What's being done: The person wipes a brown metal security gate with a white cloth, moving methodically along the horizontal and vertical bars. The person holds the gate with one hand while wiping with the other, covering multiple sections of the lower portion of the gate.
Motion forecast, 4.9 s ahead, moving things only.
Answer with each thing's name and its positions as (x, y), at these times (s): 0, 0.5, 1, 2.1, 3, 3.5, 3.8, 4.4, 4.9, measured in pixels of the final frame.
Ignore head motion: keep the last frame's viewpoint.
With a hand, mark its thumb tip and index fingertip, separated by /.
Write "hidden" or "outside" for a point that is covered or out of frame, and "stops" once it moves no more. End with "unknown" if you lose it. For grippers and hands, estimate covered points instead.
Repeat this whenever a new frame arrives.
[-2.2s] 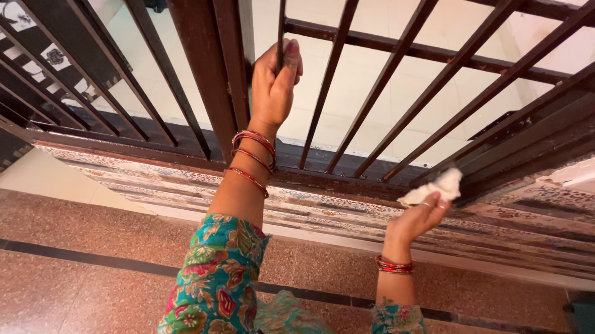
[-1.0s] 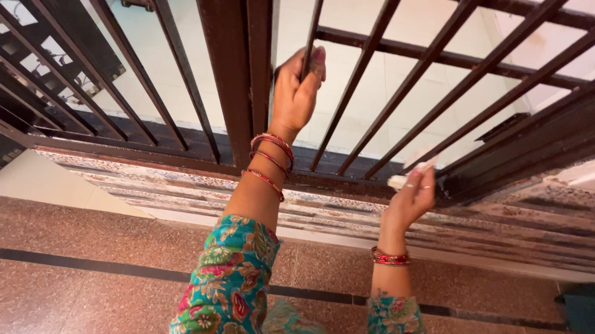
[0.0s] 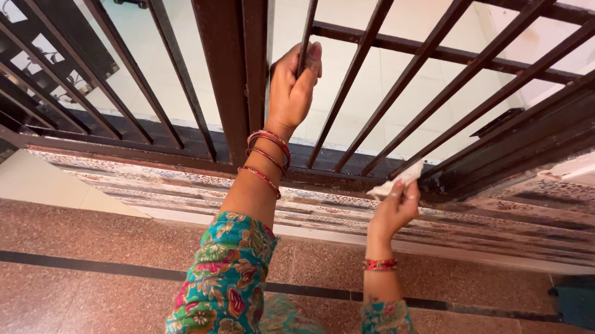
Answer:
white cloth: (398, 182) (424, 119) (381, 158) (369, 138) (346, 115) (324, 166) (335, 140) (343, 169) (348, 186)
left hand: (318, 47)/(314, 74) (326, 47)/(323, 73) (324, 50)/(320, 75) (337, 52)/(332, 75) (349, 57)/(344, 75) (350, 58)/(346, 76) (362, 61)/(355, 79) (352, 60)/(347, 78) (354, 61)/(348, 82)
right hand: (397, 181)/(401, 170) (427, 123)/(452, 106) (385, 159)/(387, 147) (369, 142)/(380, 142) (345, 128)/(348, 122) (326, 175)/(324, 169) (339, 146)/(343, 133) (313, 180)/(304, 159) (323, 193)/(331, 171)

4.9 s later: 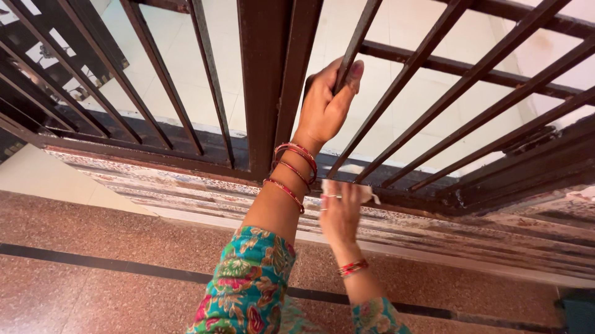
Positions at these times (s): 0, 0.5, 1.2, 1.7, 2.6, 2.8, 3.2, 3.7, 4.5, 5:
white cloth: (350, 191) (341, 185) (407, 196) (333, 184) (422, 202) (426, 202) (388, 201) (300, 94) (316, 147) (341, 94)
left hand: (361, 65)/(354, 86) (334, 58)/(332, 76) (286, 45)/(287, 75) (313, 52)/(313, 79) (335, 67)/(333, 87) (348, 124)/(318, 97) (384, 198)/(387, 212) (317, 119)/(305, 97) (315, 161)/(305, 138) (339, 112)/(331, 88)
right hand: (325, 198)/(333, 176) (310, 185)/(313, 168) (381, 188)/(394, 176) (304, 189)/(312, 167) (396, 192)/(398, 192) (411, 196)/(418, 186) (393, 225)/(387, 207) (551, 128)/(541, 135) (557, 147)/(558, 154) (558, 154)/(561, 160)

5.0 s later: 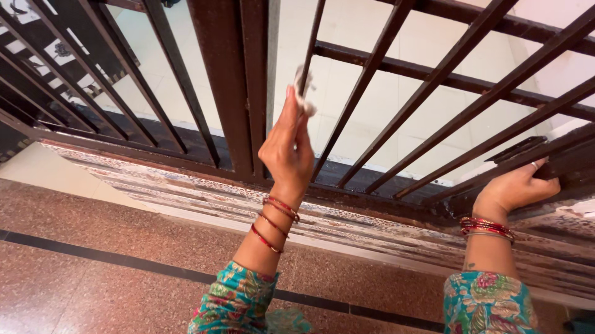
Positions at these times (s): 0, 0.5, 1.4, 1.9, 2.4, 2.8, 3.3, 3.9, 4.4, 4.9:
white cloth: (303, 95) (283, 173) (318, 156) (358, 161) (387, 146) (345, 183) (411, 179) (388, 188) (428, 183) (424, 189)
left hand: (305, 112)/(291, 88) (288, 181)/(282, 170) (322, 169)/(319, 155) (359, 176)/(355, 162) (383, 156)/(381, 138) (350, 192)/(347, 178) (407, 182)/(405, 168) (385, 194)/(385, 187) (420, 197)/(421, 187) (421, 197)/(424, 193)
right hand: (544, 160)/(549, 166) (543, 159)/(544, 166) (544, 161)/(546, 168) (541, 160)/(542, 164) (542, 165)/(540, 165) (547, 162)/(545, 163) (543, 154)/(535, 156) (549, 158)/(542, 159) (536, 155)/(531, 155) (540, 160)/(521, 155)

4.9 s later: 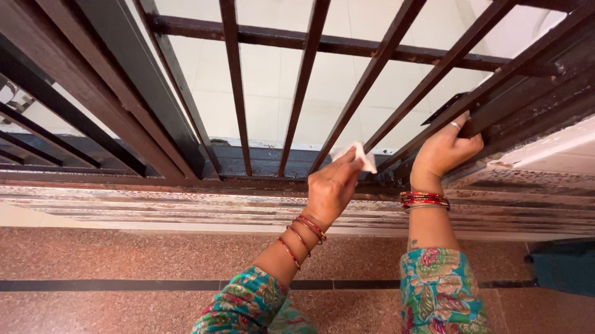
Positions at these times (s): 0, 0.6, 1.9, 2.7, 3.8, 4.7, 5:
white cloth: (359, 157) (381, 163) (384, 133) (348, 182) (320, 179) (300, 165) (294, 176)
left hand: (358, 166)/(358, 161) (379, 173)/(381, 166) (375, 155)/(380, 142) (342, 189)/(344, 180) (323, 182)/(321, 175) (299, 172)/(291, 154) (293, 182)/(291, 173)
right hand: (466, 112)/(451, 110) (460, 107)/(448, 121) (465, 110)/(452, 116) (475, 112)/(473, 117) (483, 121)/(483, 124) (484, 124)/(485, 128) (487, 122)/(488, 126)

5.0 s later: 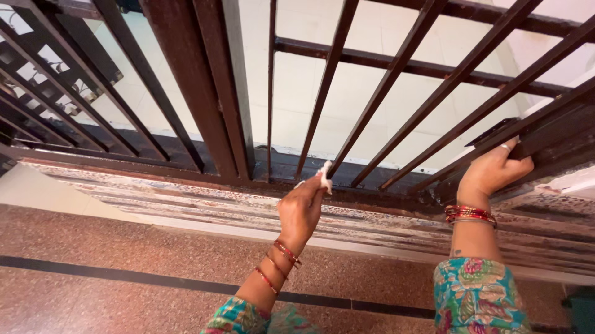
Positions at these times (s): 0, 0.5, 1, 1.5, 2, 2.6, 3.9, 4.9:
white cloth: (324, 177) (311, 141) (300, 165) (265, 135) (271, 160) (297, 190) (366, 192) (291, 125)
left hand: (323, 183)/(322, 174) (311, 146)/(303, 127) (298, 170)/(293, 151) (270, 147)/(257, 129) (268, 178)/(264, 156) (298, 195)/(297, 183) (360, 198)/(367, 180) (288, 143)/(274, 118)
right hand: (516, 138)/(517, 142) (520, 139)/(522, 143) (519, 143)/(527, 145) (533, 142)/(536, 145) (531, 141)/(540, 138) (535, 143)/(545, 144) (533, 140)/(535, 145) (537, 143)/(541, 142)

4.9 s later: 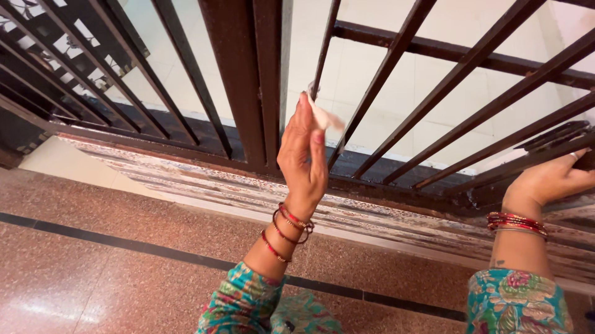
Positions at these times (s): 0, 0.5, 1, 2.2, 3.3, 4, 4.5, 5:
white cloth: (322, 113) (312, 147) (344, 145) (378, 165) (383, 183) (426, 185) (460, 186) (478, 187)
left hand: (316, 132)/(305, 104) (309, 154)/(299, 136) (334, 153)/(327, 134) (369, 169)/(366, 153) (369, 186)/(371, 177) (407, 192)/(417, 183) (437, 197)/(449, 185) (453, 195)/(469, 187)
right hand: (589, 148)/(594, 148) outside (590, 153)/outside (586, 152)/(591, 157) (590, 153)/(593, 157) (592, 152)/outside (592, 147)/(589, 151) (583, 152)/(583, 156)

